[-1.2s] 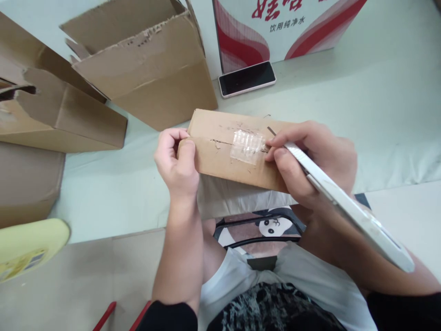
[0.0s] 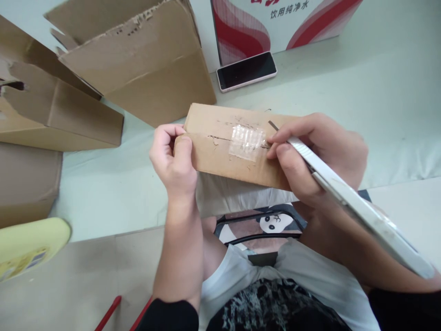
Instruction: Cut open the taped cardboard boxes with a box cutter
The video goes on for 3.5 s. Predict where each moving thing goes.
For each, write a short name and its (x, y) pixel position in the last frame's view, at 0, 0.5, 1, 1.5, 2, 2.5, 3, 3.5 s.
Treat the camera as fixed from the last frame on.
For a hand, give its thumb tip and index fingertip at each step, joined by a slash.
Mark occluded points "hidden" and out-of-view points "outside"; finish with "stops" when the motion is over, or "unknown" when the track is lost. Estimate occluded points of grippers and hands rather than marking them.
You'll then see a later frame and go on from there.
white box cutter: (354, 202) (354, 202) (354, 202) (351, 200) (352, 195) (354, 196) (361, 200) (364, 201)
left hand: (187, 136)/(186, 143) (188, 133)/(185, 144) (187, 136)/(186, 143) (187, 136)/(186, 142) (186, 134)/(185, 143) (177, 139)/(184, 134) (176, 147)/(184, 135) (183, 145)/(191, 146)

